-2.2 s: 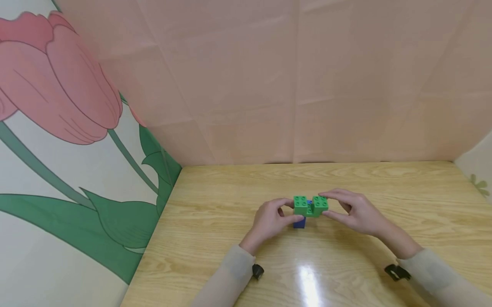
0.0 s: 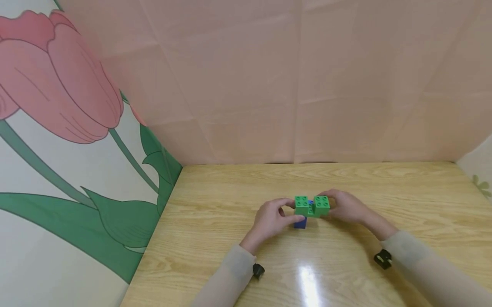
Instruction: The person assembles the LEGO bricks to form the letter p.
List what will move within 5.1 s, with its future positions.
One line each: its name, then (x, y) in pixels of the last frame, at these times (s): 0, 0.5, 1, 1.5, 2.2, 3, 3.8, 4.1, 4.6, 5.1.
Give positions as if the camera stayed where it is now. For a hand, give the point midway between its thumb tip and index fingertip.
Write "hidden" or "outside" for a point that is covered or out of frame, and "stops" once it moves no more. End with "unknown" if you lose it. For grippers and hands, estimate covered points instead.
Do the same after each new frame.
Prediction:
long blue LEGO brick: (311, 202) (312, 199) (323, 189) (324, 181) (314, 188) (309, 198) stops
right hand: (329, 206) (332, 202) (336, 190) (337, 184) (327, 190) (322, 200) stops

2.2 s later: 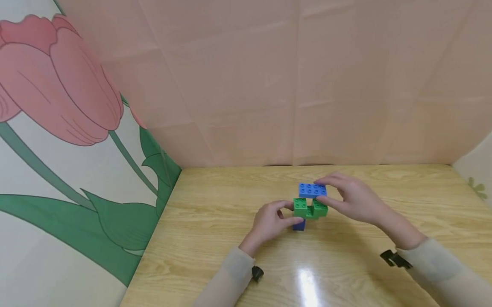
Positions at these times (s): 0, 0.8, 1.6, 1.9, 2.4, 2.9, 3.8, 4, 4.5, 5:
long blue LEGO brick: (312, 190) (307, 201) stops
right hand: (325, 193) (320, 202) (318, 202) (317, 202) (318, 203) (318, 204) (321, 203) (327, 203) (333, 209) (334, 211)

